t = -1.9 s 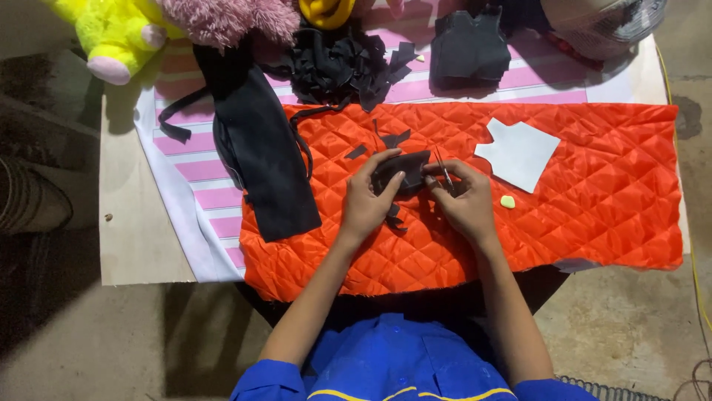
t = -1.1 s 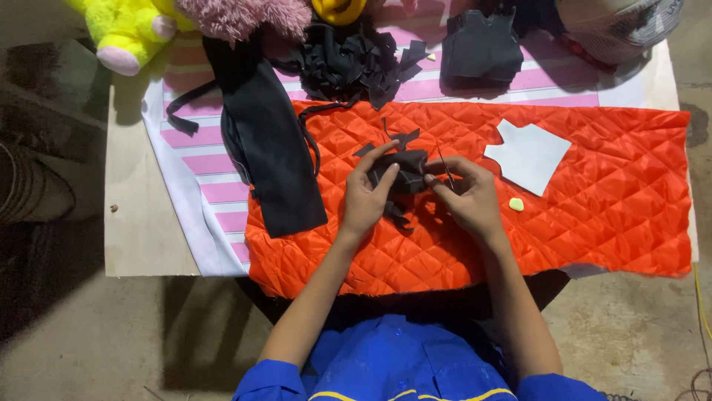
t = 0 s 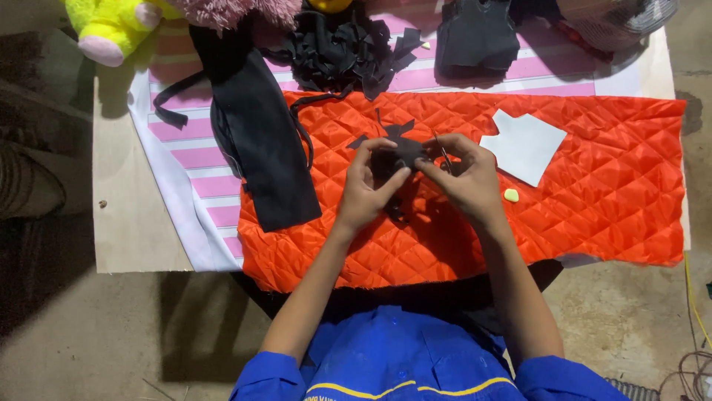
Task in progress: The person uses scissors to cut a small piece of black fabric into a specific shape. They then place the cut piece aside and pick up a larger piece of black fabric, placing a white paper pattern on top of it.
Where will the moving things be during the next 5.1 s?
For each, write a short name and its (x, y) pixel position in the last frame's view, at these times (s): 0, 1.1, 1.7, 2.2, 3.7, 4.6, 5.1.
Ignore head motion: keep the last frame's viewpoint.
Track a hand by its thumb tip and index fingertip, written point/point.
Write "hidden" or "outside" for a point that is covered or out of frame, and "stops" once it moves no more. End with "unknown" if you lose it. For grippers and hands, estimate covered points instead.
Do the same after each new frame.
small black fabric piece with chalk outline: (402, 156) (400, 166) (419, 125) (400, 151) (415, 158) (409, 147) (405, 146)
small thread snip scissors: (445, 155) (447, 160) (459, 131) (432, 196) (453, 141) (438, 166) (437, 150)
left hand: (408, 171)/(396, 143) (397, 175)/(378, 157) (401, 175)/(404, 188) (393, 170)/(377, 160) (404, 178)/(398, 155) (404, 178)/(379, 135) (397, 172)/(385, 144)
right hand: (417, 165)/(425, 143) (420, 169)/(431, 152) (431, 133)/(437, 133) (404, 187)/(414, 179) (436, 150)/(448, 138) (416, 168)/(417, 180) (408, 166)/(417, 153)

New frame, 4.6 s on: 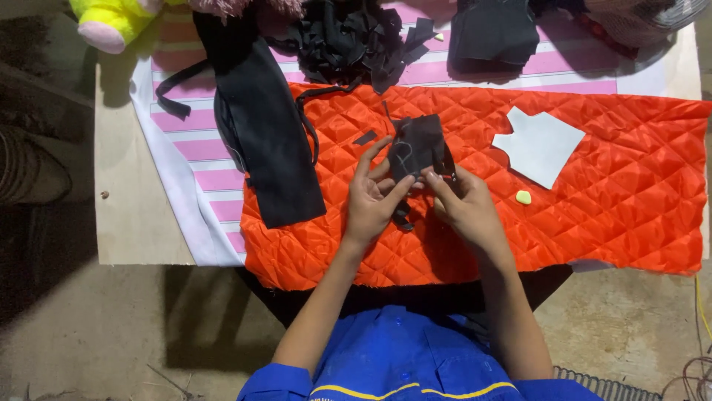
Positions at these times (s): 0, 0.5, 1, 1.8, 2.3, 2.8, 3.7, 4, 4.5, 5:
small thread snip scissors: (448, 166) (447, 149) (439, 170) (426, 171) stops
left hand: (412, 177)/(387, 132) (405, 171)/(393, 141) (399, 169)/(383, 145) (410, 174)/(392, 144) (407, 174)/(390, 144) (405, 173)/(388, 143) (401, 171)/(383, 142) (401, 171)/(383, 143) (409, 173)/(390, 144) (409, 174)/(390, 143)
right hand: (425, 168)/(426, 181) (416, 165)/(426, 151) (439, 173)/(431, 190) (433, 175)/(417, 186) (431, 176)/(420, 198) (431, 179)/(417, 192) (433, 178)/(419, 173) (433, 178)/(419, 171) (433, 180)/(420, 174) (432, 181)/(421, 176)

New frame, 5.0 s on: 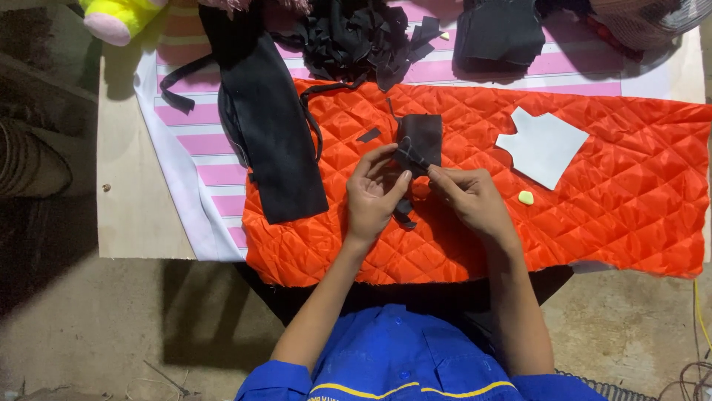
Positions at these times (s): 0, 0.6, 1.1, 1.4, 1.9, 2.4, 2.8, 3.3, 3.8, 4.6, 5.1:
small black fabric piece with chalk outline: (419, 143) (419, 144) (420, 144) (421, 144) (423, 148) (409, 144) (406, 142) (399, 143) (411, 119) (406, 109) (408, 108)
small thread snip scissors: (426, 167) (427, 169) (427, 169) (427, 169) (429, 170) (427, 166) (434, 148) (436, 130) (438, 93) (433, 94) (444, 92)
left hand: (413, 172)/(395, 141) (416, 174)/(397, 141) (419, 177)/(401, 142) (421, 179)/(403, 141) (423, 183)/(404, 140) (413, 177)/(387, 135) (423, 184)/(391, 136) (411, 174)/(395, 136) (416, 102)/(406, 73) (407, 104)/(390, 65) (416, 111)/(406, 89)
right hand: (436, 180)/(424, 176) (433, 177)/(421, 170) (433, 177)/(421, 172) (436, 178)/(424, 173) (437, 177)/(424, 174) (436, 173)/(422, 173) (426, 150)/(419, 164) (412, 144)/(423, 141) (410, 113)/(417, 96) (421, 104)/(417, 96) (416, 110)/(419, 92)

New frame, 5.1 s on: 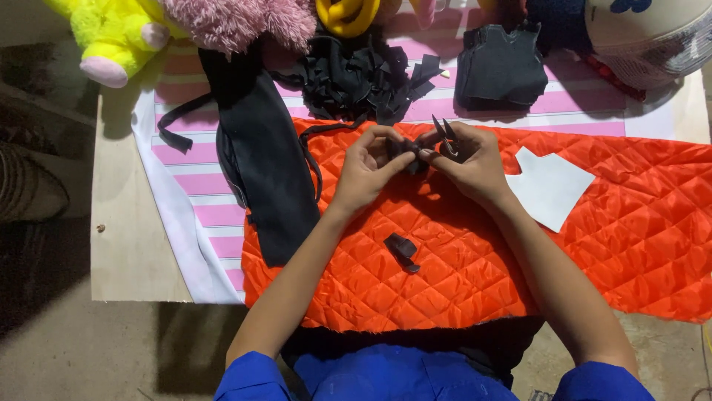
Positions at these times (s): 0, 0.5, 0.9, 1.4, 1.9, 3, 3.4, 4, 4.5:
small black fabric piece with chalk outline: (409, 154) (395, 143) (393, 132) (395, 133) (395, 133) (398, 136) (399, 137) (395, 138) (401, 139)
small thread snip scissors: (446, 138) (442, 138) (422, 152) stops
left hand: (418, 158)/(407, 136) (406, 148)/(394, 122) (393, 139)/(387, 116) (409, 150)/(396, 118) (410, 151)/(396, 119) (415, 155)/(403, 120) (411, 154)/(400, 121) (399, 149)/(394, 118) (406, 156)/(402, 122)
right hand: (418, 155)/(420, 138) (430, 144)/(427, 144) (433, 144)/(435, 181) (431, 153)/(435, 185) (435, 154)/(418, 167) (434, 160)/(418, 158) (436, 160)/(421, 159) (433, 162)/(416, 163) (438, 160)/(423, 160)

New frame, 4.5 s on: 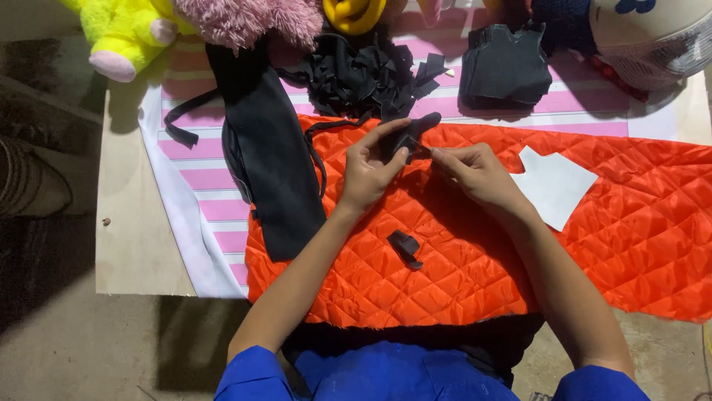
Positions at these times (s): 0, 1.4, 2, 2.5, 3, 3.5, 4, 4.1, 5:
small black fabric piece with chalk outline: (407, 136) (413, 141) (416, 145) (412, 149) (417, 147) (422, 148) (401, 131) (405, 132) (409, 137)
small thread snip scissors: (427, 150) (426, 152) (428, 155) (454, 147) (466, 145) (455, 141) (424, 148) stops
left hand: (412, 152)/(408, 118) (410, 158)/(411, 124) (409, 159)/(414, 127) (415, 166)/(420, 129) (419, 162)/(406, 117) (408, 146)/(408, 130) (400, 141)/(398, 118) (405, 146)/(401, 121) (415, 155)/(411, 121)
right hand: (443, 157)/(427, 157) (440, 160)/(424, 159) (439, 160)/(428, 174) (433, 155)/(435, 149) (437, 147)/(441, 141) (435, 147)/(435, 131) (435, 151)/(446, 185) (433, 151)/(446, 185) (439, 160)/(424, 166)

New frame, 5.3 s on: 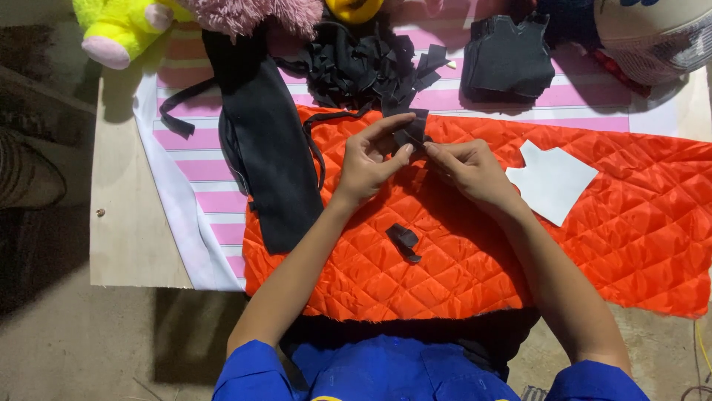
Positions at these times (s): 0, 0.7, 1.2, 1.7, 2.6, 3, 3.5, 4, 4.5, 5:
small thread snip scissors: (425, 145) (426, 145) (427, 144) (433, 136) (437, 143) (437, 136) (435, 141) (430, 147) stops
left hand: (416, 150)/(412, 113) (421, 152)/(415, 113) (423, 153)/(417, 114) (392, 124)/(398, 106) (421, 146)/(415, 115) (412, 136)/(409, 114) (415, 141)/(408, 113) (425, 155)/(421, 124) stops
right hand: (439, 152)/(425, 160) (439, 151)/(426, 159) (441, 150)/(429, 159) (434, 127)/(438, 175) (433, 140)/(428, 150) (437, 140)/(425, 150) (438, 142)/(448, 175) (436, 152)/(427, 167) (437, 157)/(425, 159) (436, 155)/(422, 160)

